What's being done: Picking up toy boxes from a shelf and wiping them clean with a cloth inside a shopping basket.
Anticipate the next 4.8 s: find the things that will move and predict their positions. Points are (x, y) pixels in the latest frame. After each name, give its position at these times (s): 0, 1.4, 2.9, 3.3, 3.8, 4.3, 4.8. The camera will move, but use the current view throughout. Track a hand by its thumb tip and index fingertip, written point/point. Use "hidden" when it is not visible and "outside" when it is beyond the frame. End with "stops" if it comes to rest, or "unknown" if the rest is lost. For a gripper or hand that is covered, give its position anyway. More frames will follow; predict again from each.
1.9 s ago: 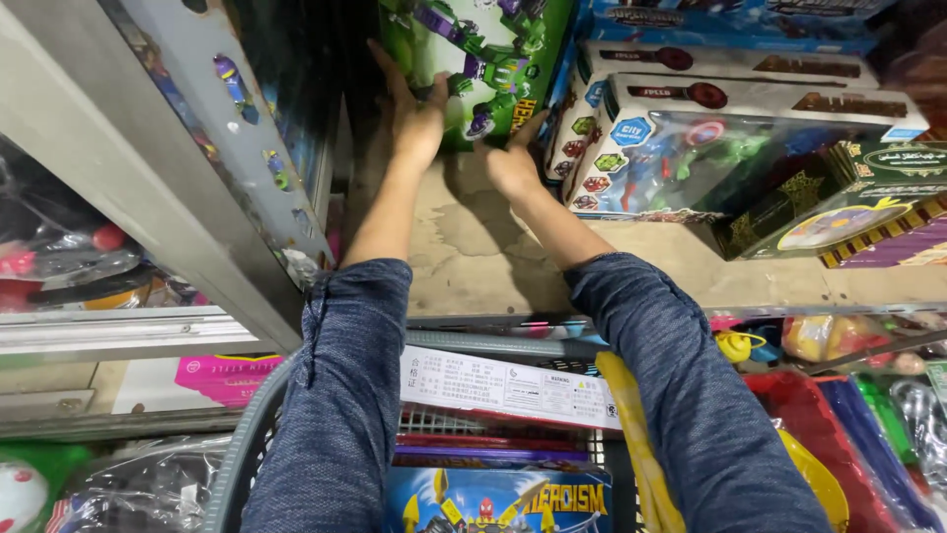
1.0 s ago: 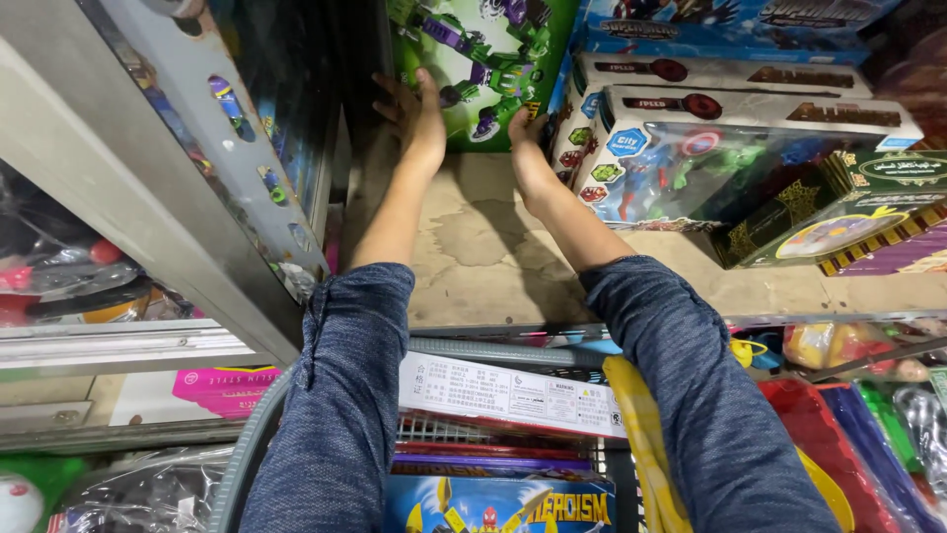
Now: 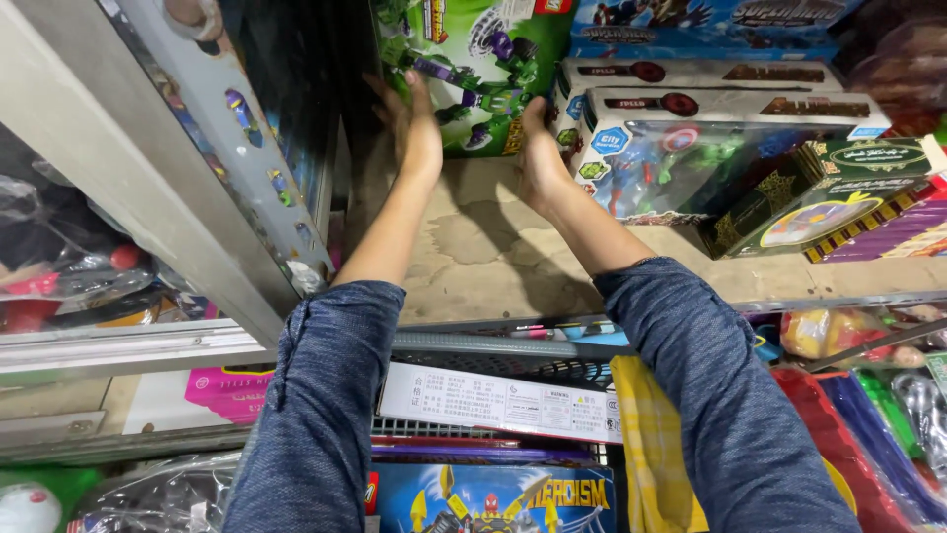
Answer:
green Heroism toy box: (471, 74) hidden hidden hidden (423, 262) hidden hidden
purple Heroism toy box: (481, 453) (481, 453) outside outside (374, 518) (455, 524) outside
blue Heroism toy box: (491, 503) outside outside outside outside stops
left hand: (413, 78)/(368, 74) outside/(365, 532) outside outside outside outside outside
right hand: (535, 98)/(523, 110) outside/(510, 484) outside outside/(357, 497) outside/(595, 472) outside/(720, 508) (664, 532)/(667, 462)

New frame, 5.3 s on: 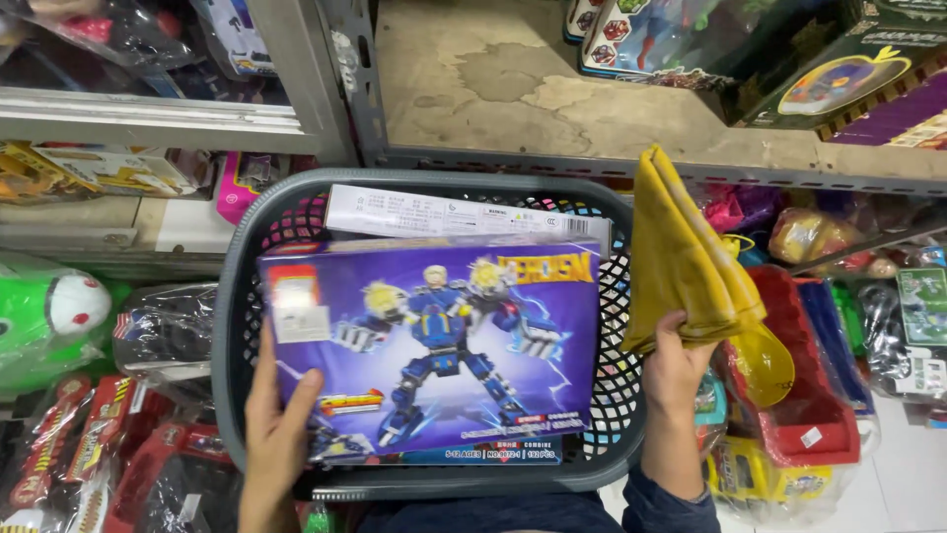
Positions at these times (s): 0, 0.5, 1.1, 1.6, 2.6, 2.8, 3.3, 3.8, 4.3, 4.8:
purple Heroism toy box: (434, 349) (468, 352) (499, 365) (491, 348) (496, 355) (496, 353) (497, 345) (506, 342) (505, 346) (510, 350)
yellow checked cloth: (685, 259) (631, 278) (587, 366) (603, 320) (605, 300) (602, 315) (550, 323) (486, 298) (451, 397) (490, 399)
left hand: (315, 373)/(279, 312) (366, 363)/(335, 314) (394, 376)/(359, 327) (400, 371)/(358, 324) (402, 370)/(360, 318) (402, 368)/(360, 317) (391, 362)/(355, 314) (317, 399)/(359, 314) (310, 404)/(360, 318) (389, 369)/(343, 312)
right hand: (674, 308)/(708, 280) (628, 334)/(638, 280) (580, 422)/(533, 361) (545, 382)/(533, 324) (541, 368)/(540, 301) (540, 385)/(527, 325) (522, 376)/(503, 317) (468, 384)/(403, 325) (491, 435)/(405, 414) (522, 442)/(448, 413)

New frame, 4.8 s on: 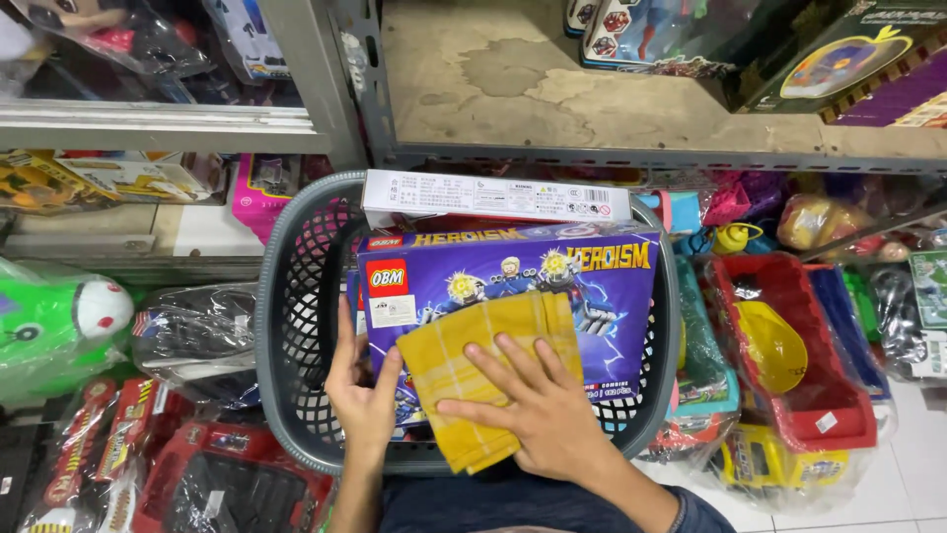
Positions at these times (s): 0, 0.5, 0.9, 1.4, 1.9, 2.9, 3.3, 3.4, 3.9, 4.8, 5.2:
yellow checked cloth: (488, 376) (584, 355) (537, 347) (615, 268) (574, 319) (539, 263) (450, 289) (426, 357) (549, 353) (620, 295) (582, 282)
left hand: (388, 350)/(342, 298) (389, 336)/(357, 297) (389, 339)/(355, 298) (385, 344)/(354, 304) (404, 353)/(359, 303) (393, 352)/(361, 305) (318, 407)/(362, 322) (310, 410)/(367, 325) (380, 357)/(356, 312) (392, 347)/(358, 308) (391, 349)/(357, 310)
right hand: (521, 417)/(447, 389) (549, 406)/(529, 351) (555, 394)/(496, 347) (566, 331)/(567, 263) (549, 375)/(518, 317) (488, 350)/(457, 289) (441, 356)/(385, 296) (466, 396)/(387, 365) (538, 413)/(474, 380) (566, 370)/(550, 317) (539, 341)/(528, 277)

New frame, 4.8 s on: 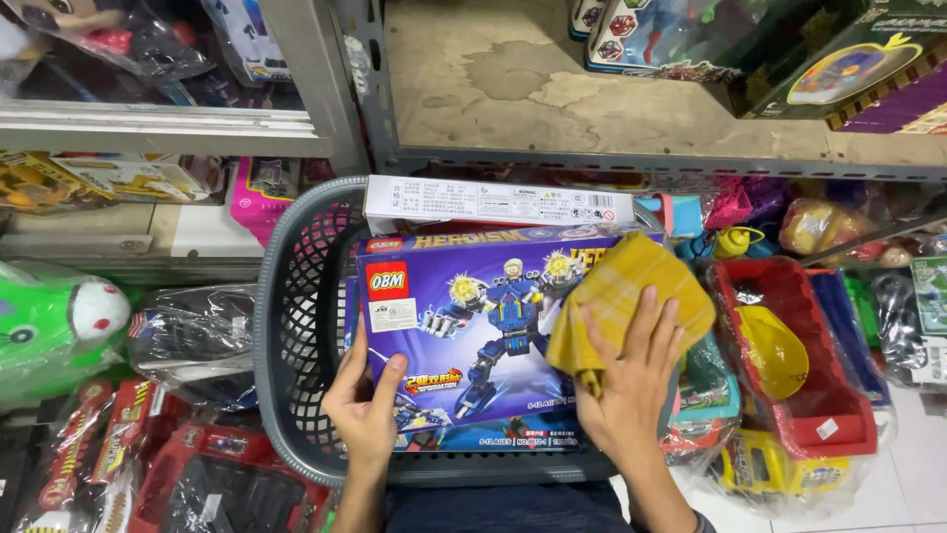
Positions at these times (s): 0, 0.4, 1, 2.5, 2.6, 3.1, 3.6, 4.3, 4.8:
yellow checked cloth: (629, 308) (592, 296) (571, 264) (599, 367) (619, 334) (539, 340) (530, 257) (506, 391) (624, 325)
left hand: (398, 357)/(365, 317) (397, 359)/(364, 319) (365, 378)/(366, 326) (391, 356)/(362, 321) (391, 356)/(363, 321) (387, 356)/(361, 321) (337, 362)/(364, 323) (359, 359)/(357, 328) (377, 352)/(361, 324)
right hand: (573, 383)/(558, 329) (547, 354)/(538, 289) (501, 351)/(483, 291) (576, 426)/(543, 366) (566, 401)/(552, 344) (527, 381)/(490, 337) (471, 350)/(426, 287) (524, 431)/(466, 406) (567, 393)/(554, 336)

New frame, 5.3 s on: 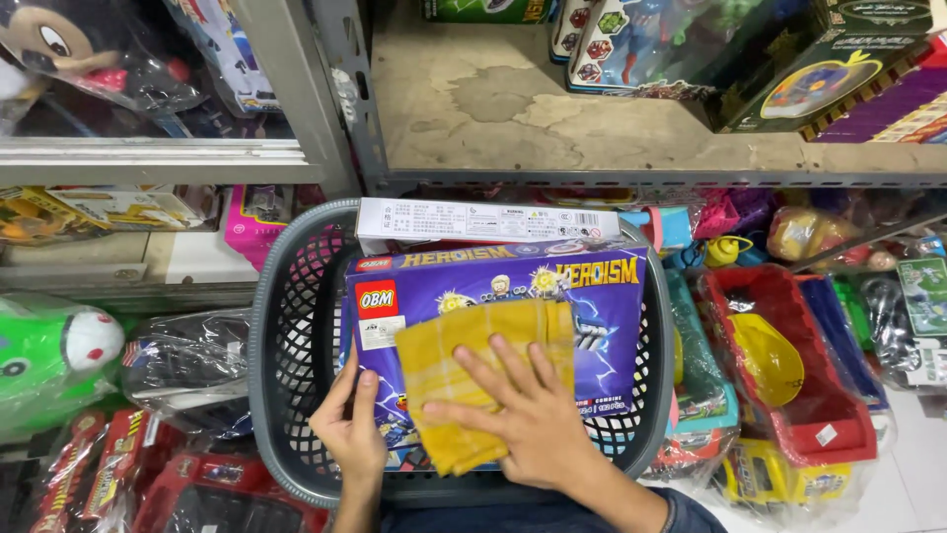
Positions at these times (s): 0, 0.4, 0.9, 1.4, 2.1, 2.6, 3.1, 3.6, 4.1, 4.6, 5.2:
purple Heroism toy box: (496, 346) (505, 348) (501, 347) (501, 347) (502, 349) (514, 346) (514, 362) (508, 358) (514, 350) (507, 356) (504, 350)
yellow checked cloth: (485, 382) (483, 377) (484, 263) (607, 364) (619, 309) (718, 331) (577, 399) (679, 312) (521, 383) (526, 362) (676, 296)
left hand: (368, 374)/(354, 346) (366, 375)/(358, 347) (316, 409)/(362, 350) (383, 371)/(362, 343) (390, 375)/(360, 343) (417, 406)/(369, 359) (416, 413)/(375, 362) (421, 426)/(369, 364) (414, 412)/(374, 356) (410, 418)/(361, 358) (409, 410)/(361, 354)
right hand: (506, 421)/(446, 381) (480, 414)/(437, 373) (452, 349)/(396, 287) (564, 414)/(541, 374) (558, 371)/(552, 316) (659, 385)/(712, 324) (554, 449)/(543, 382) (608, 406)/(597, 335) (489, 457)/(472, 385) (514, 433)/(464, 374) (606, 367)/(602, 300)

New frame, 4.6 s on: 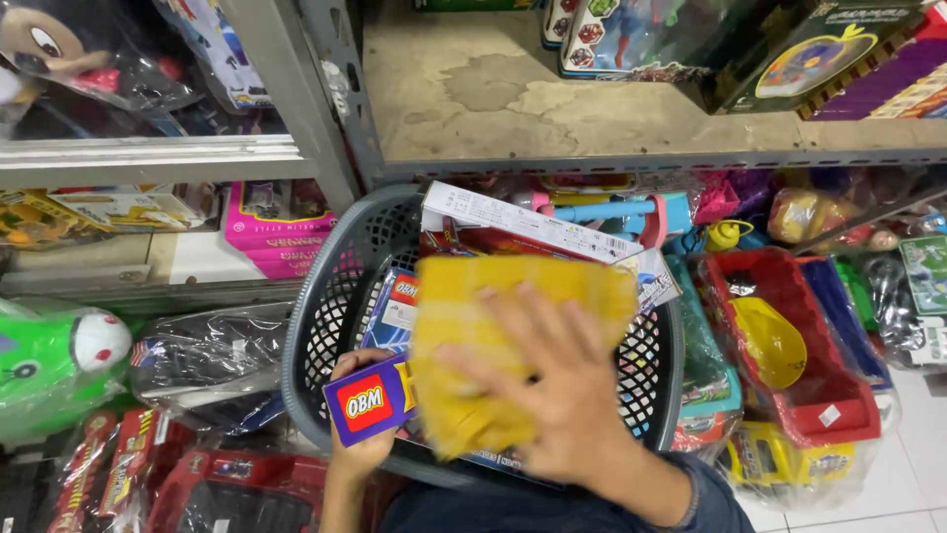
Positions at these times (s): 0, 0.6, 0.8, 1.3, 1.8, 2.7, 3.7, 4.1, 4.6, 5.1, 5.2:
purple Heroism toy box: (500, 348) (497, 343) (499, 342) (492, 340) (499, 335) (496, 337) (489, 349) (479, 315) (491, 356) (489, 359) (493, 367)
yellow checked cloth: (515, 348) (659, 279) (508, 380) (538, 369) (641, 278) (526, 371) (638, 288) (672, 274) (660, 334) (649, 362) (652, 378)
left hand: (405, 412)/(355, 354) (405, 404)/(355, 350) (401, 401)/(361, 352) (397, 398)/(357, 357) (401, 400)/(353, 350) (401, 396)/(377, 359) (400, 402)/(344, 351) (382, 394)/(337, 350) (387, 356)/(349, 306) (392, 359)/(358, 312) (392, 358)/(358, 311)
right hand: (506, 419)/(454, 361) (593, 351)/(588, 285) (503, 447)/(462, 386) (522, 424)/(492, 367) (574, 373)/(561, 304) (529, 423)/(495, 356) (591, 346)/(585, 284) (696, 303)/(677, 274) (641, 375)/(630, 349) (625, 396)/(630, 362) (625, 405)/(635, 364)

